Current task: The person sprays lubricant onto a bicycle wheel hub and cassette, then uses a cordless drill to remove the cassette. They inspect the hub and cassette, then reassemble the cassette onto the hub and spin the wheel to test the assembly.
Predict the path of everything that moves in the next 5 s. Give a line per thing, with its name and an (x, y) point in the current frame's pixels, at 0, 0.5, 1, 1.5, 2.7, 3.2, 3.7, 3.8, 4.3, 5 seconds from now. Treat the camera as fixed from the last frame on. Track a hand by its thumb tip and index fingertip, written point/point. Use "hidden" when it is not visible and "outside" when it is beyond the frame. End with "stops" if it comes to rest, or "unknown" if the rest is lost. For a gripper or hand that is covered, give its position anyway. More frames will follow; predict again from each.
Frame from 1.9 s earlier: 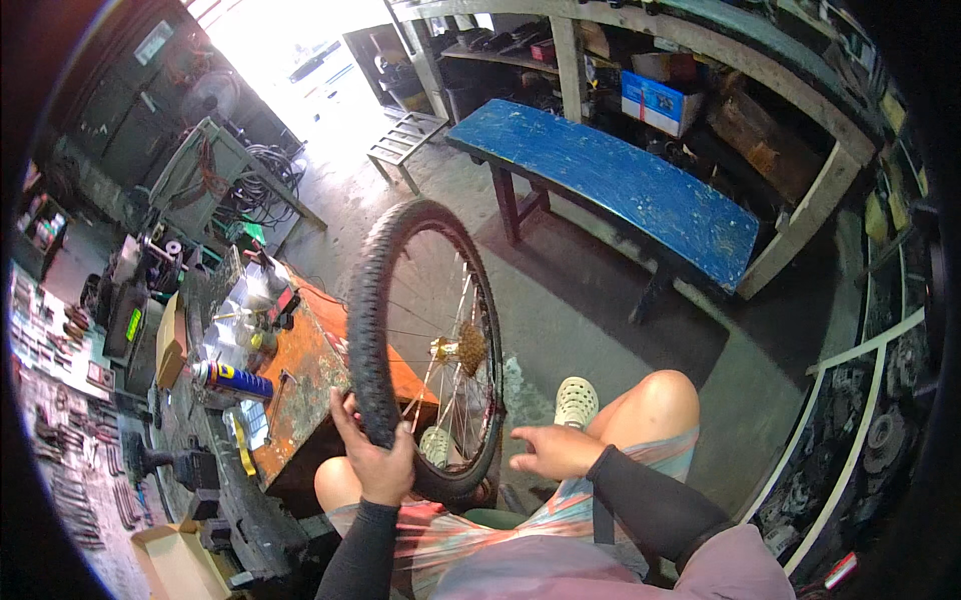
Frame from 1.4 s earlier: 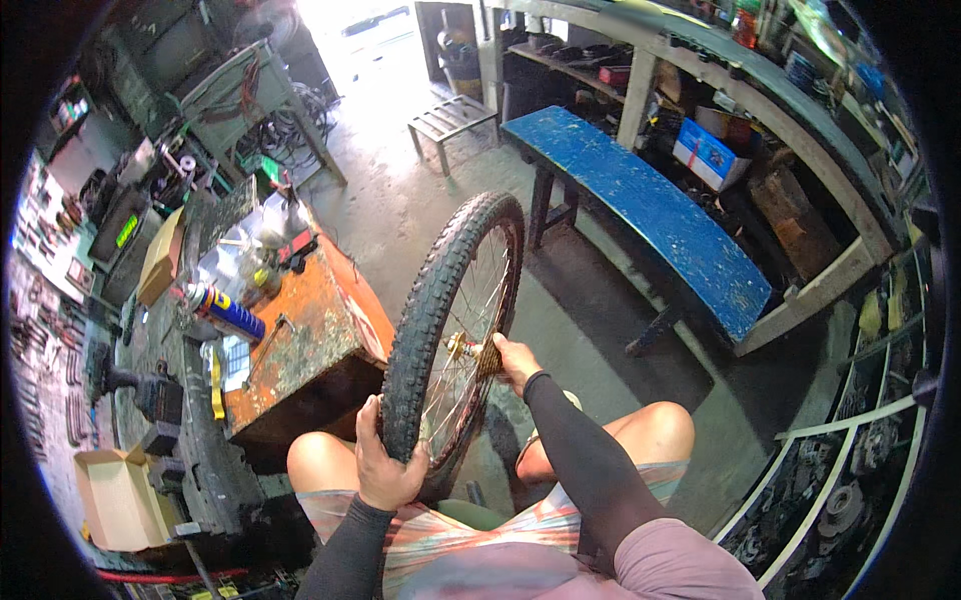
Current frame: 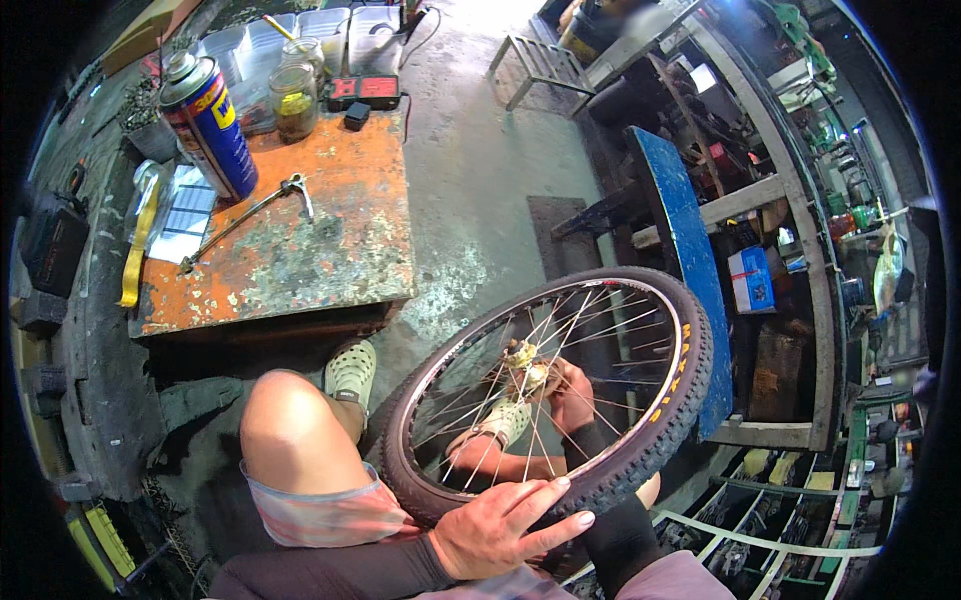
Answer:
bicycle wheel with black tire and rusty cassette: (533, 393) (542, 403) (544, 410) stops
right hand: (569, 368)/(554, 365) (561, 369)/(551, 384) (560, 403)/(549, 394) (571, 386)/(553, 389) (561, 396)/(553, 397) (549, 395)/(550, 396) (551, 397)/(552, 395) (551, 395)/(552, 396) (556, 386)/(547, 389) (557, 387)/(543, 385)

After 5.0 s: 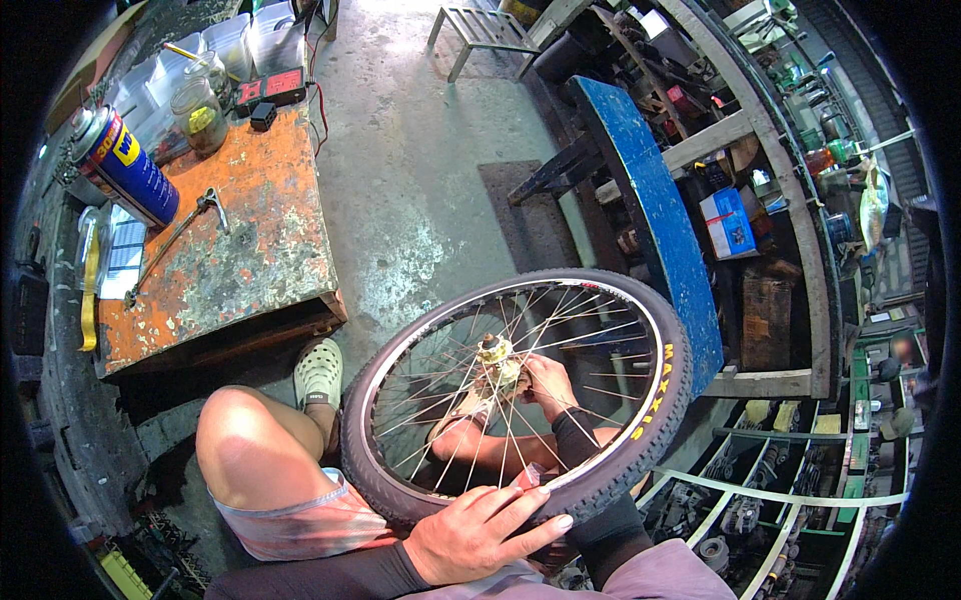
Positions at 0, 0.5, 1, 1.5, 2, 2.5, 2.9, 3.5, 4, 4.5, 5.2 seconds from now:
bicycle wheel with black tire and rusty cassette: (512, 388) (511, 389) (511, 389) (511, 389) (511, 387) (510, 387) (512, 386) (485, 321) (491, 302) (473, 310) (461, 305)
left hand: (522, 539)/(569, 516) (522, 539)/(570, 516) (522, 539)/(571, 513) (522, 539)/(571, 516) (521, 539)/(568, 515) (523, 538)/(569, 516) (521, 527)/(567, 499) (448, 431)/(467, 352) (441, 346)/(472, 259) (389, 366)/(365, 281) (390, 369)/(357, 286)
right hand: (527, 359)/(513, 359) (526, 357)/(515, 357) (525, 356)/(513, 357) (524, 356)/(513, 357) (524, 357)/(512, 358) (524, 356)/(513, 358) (521, 352)/(508, 350) (485, 310)/(462, 312) (511, 316)/(482, 327) (495, 322)/(462, 356) (499, 315)/(468, 330)

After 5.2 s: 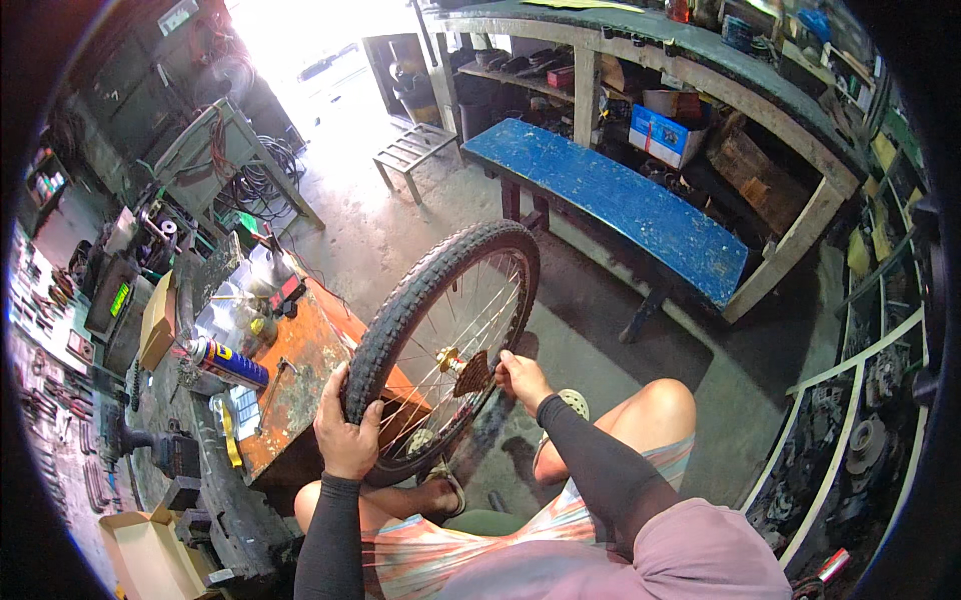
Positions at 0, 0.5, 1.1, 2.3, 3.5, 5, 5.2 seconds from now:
bicycle wheel with black tire and rusty cassette: (443, 354) (443, 359) (450, 358) (430, 354) (393, 352) stops
left hand: (380, 402)/(342, 366) (382, 414)/(344, 381) (391, 414)/(350, 379) (365, 402)/(326, 369) (305, 390)/(275, 368) stops
right hand: (503, 347)/(495, 371) (475, 383)/(479, 378) (481, 380)/(477, 383) (474, 400)/(465, 372) (458, 395)/(468, 367) (440, 418)/(447, 378) (442, 413)/(452, 377)

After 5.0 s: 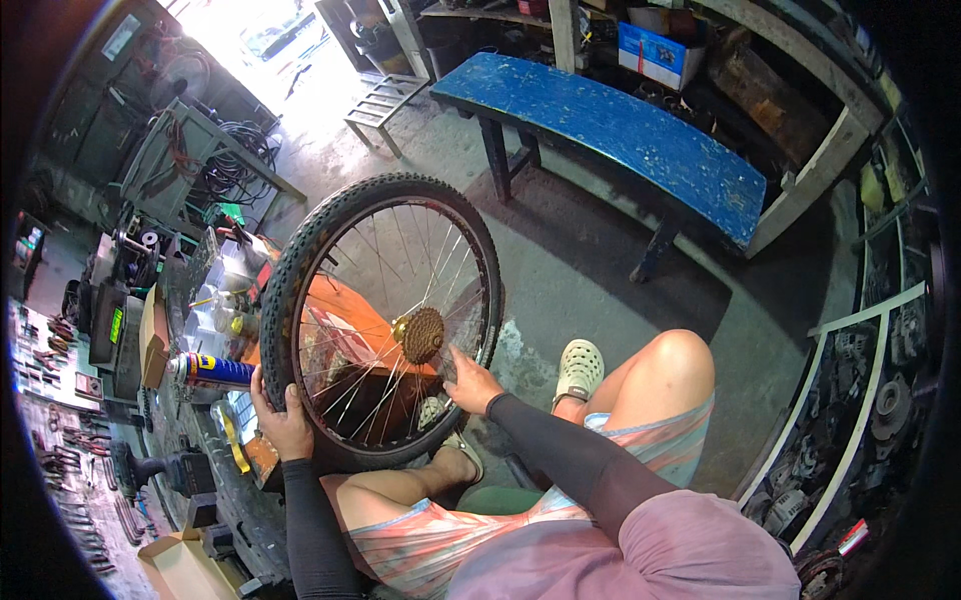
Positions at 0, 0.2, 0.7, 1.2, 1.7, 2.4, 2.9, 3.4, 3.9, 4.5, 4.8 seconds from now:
bicycle wheel with black tire and rusty cassette: (386, 322) (385, 319) (386, 318) (440, 304) (354, 272) (465, 295) stops
left hand: (289, 383)/(259, 365) (291, 380)/(260, 363) (292, 379)/(259, 361) (349, 397)/(295, 353) (173, 390)/(142, 352) (318, 354)/(295, 342) (318, 355)/(293, 339) stops
right hand: (447, 382)/(450, 337) (448, 376)/(455, 335) (447, 370)/(455, 330) (511, 337)/(526, 335) (579, 259)/(548, 279) (648, 223)/(650, 205) (644, 235)/(649, 213) (644, 239)/(656, 209) (644, 247)/(649, 216) stops

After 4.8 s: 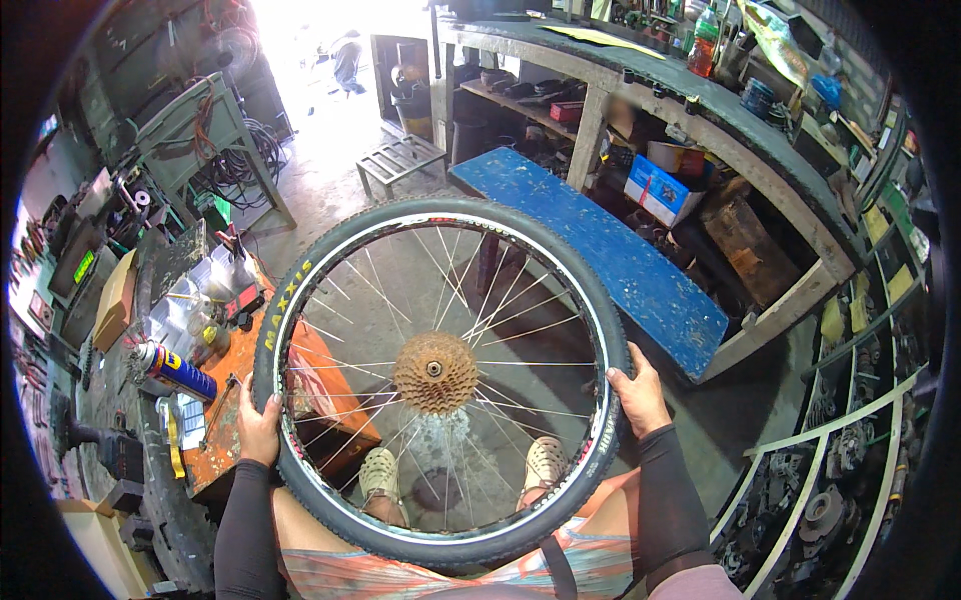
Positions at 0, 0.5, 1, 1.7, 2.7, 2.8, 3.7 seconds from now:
bicycle wheel with black tire and rusty cassette: (440, 379) (442, 380) (441, 380) (440, 380) (436, 381) (428, 383) (354, 357)
left hand: (276, 395)/(254, 370) (277, 393)/(256, 370) (276, 396)/(257, 372) (283, 393)/(260, 370) (286, 394)/(264, 371) (277, 395)/(250, 369) (276, 331)/(241, 318)
right hand: (607, 372)/(618, 344) (610, 373)/(620, 346) (609, 373)/(619, 346) (611, 373)/(621, 342) (605, 360)/(613, 344) (605, 355)/(608, 346) (513, 418)/(535, 357)

